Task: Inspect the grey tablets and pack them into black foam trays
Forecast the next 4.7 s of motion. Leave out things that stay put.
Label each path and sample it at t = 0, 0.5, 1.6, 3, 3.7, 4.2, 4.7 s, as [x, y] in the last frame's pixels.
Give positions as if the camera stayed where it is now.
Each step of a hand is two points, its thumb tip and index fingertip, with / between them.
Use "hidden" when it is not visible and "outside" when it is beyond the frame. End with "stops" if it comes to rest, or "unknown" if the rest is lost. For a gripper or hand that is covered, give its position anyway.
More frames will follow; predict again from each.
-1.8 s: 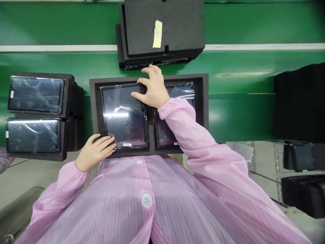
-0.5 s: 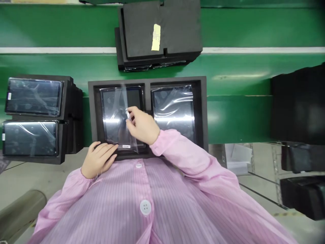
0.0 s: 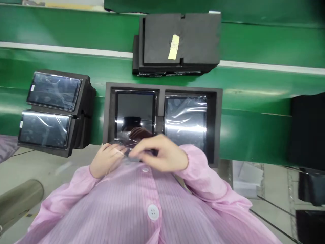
grey tablet in clear film: [135, 119] [135, 119] [135, 119] [135, 119] [132, 122] [135, 126] [125, 125]
grey tablet in clear film: [185, 124] [185, 124] [185, 124] [185, 124] [185, 124] [187, 131] [173, 125]
left hand: [122, 155]/[127, 150] [159, 146]/[162, 134] [175, 164]/[175, 159] [170, 161]/[171, 158] [131, 135]/[116, 125] [129, 128]/[123, 125] [123, 123]/[123, 121]
right hand: [140, 151]/[132, 153] [223, 128]/[221, 120] [199, 99]/[200, 98] [259, 147]/[250, 145] [212, 127]/[210, 122] [205, 131]/[204, 121] [198, 125]/[186, 125]

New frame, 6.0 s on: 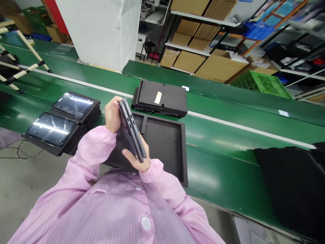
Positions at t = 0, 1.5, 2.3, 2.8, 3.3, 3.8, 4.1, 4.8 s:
grey tablet in clear film: [135, 130] [134, 124] [133, 128] [137, 132] [129, 125] [130, 123] [132, 123] [130, 128]
grey tablet in clear film: [129, 134] [125, 123] [122, 125] [124, 128] [123, 127] [125, 124] [126, 124] [123, 127]
left hand: [110, 102]/[123, 108] [124, 92]/[133, 102] [124, 97]/[135, 103] [126, 104]/[136, 107] [114, 89]/[123, 97] [122, 89]/[132, 94] [122, 89]/[135, 91] [119, 94]/[133, 97]
right hand: [121, 150]/[127, 126] [137, 135]/[130, 120] [131, 145]/[132, 123] [124, 149]/[135, 119] [121, 160]/[128, 132] [133, 143]/[130, 127] [135, 142]/[130, 128] [127, 145]/[128, 127]

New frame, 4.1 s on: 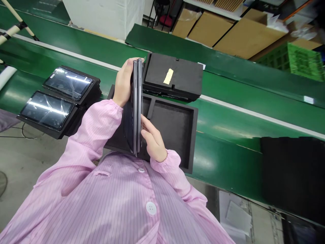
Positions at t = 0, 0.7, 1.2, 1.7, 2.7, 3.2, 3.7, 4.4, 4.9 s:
grey tablet in clear film: [140, 106] [138, 113] [137, 116] [147, 117] [147, 119] [148, 124] [143, 120] [149, 104] [161, 103]
grey tablet in clear film: [134, 108] [132, 113] [130, 117] [140, 117] [139, 119] [141, 124] [136, 122] [143, 106] [152, 105]
left hand: [128, 56]/[144, 62] [124, 64]/[142, 70] [121, 75]/[130, 78] [134, 72]/[149, 73] [126, 68]/[151, 77] [118, 79]/[139, 76] unknown
right hand: [141, 130]/[136, 112] [132, 133]/[133, 111] [126, 138]/[130, 112] [127, 141]/[136, 114] [146, 150]/[142, 113] [134, 154]/[144, 116] [138, 158]/[142, 124] [134, 145]/[147, 118] [148, 147]/[155, 123]

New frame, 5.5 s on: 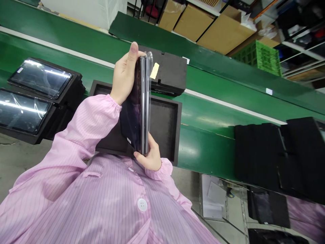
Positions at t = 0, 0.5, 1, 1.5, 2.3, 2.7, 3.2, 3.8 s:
grey tablet in clear film: [147, 104] [155, 120] [158, 126] [157, 135] [158, 139] [158, 139] [157, 136] [146, 133]
grey tablet in clear film: [138, 106] [145, 122] [147, 128] [149, 135] [150, 138] [150, 138] [149, 135] [139, 133]
left hand: [128, 39]/[148, 64] [155, 81]/[167, 77] [159, 130]/[172, 82] [159, 135]/[173, 92] [167, 125]/[171, 92] [166, 133]/[173, 94] [164, 129]/[175, 92] [148, 130]/[172, 89]
right hand: [134, 151]/[139, 126] [145, 142]/[145, 121] [160, 118]/[154, 105] [160, 119]/[155, 117] [163, 117]/[161, 116] [161, 124]/[160, 116] [156, 128]/[161, 116] [151, 120]/[157, 112]

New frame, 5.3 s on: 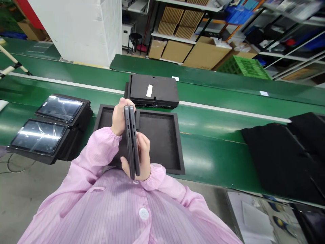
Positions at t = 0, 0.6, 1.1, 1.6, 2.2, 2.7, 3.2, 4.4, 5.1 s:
grey tablet in clear film: [135, 141] [145, 139] [171, 138] [173, 139] [172, 139] [125, 131] [118, 126] [138, 129] [180, 140]
grey tablet in clear film: [129, 142] [138, 139] [156, 137] [159, 137] [156, 137] [120, 129] hidden hidden [112, 131]
left hand: [114, 98]/[130, 113] [125, 96]/[137, 113] [158, 98]/[157, 113] [162, 99]/[160, 114] [164, 97]/[154, 115] [145, 87]/[139, 106] unknown
right hand: [123, 158]/[140, 134] [125, 157]/[140, 134] [141, 152]/[152, 138] unknown

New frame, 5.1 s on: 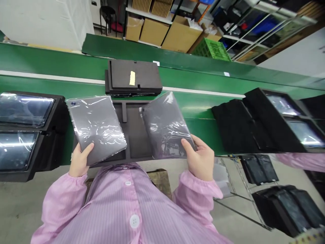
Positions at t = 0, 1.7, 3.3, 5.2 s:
grey tablet in clear film: [168, 127] [147, 129] [147, 129] [196, 144]
grey tablet in clear film: [97, 129] [106, 126] [105, 131] [193, 120]
black foam tray: [124, 132] [124, 132] [125, 129] [190, 133]
left hand: [94, 142]/[91, 139] [92, 158]/[93, 145] [90, 143]/[74, 134] unknown
right hand: [180, 138]/[180, 134] [83, 183]/[89, 182] [160, 126]/[160, 130] [200, 154]/[200, 157]

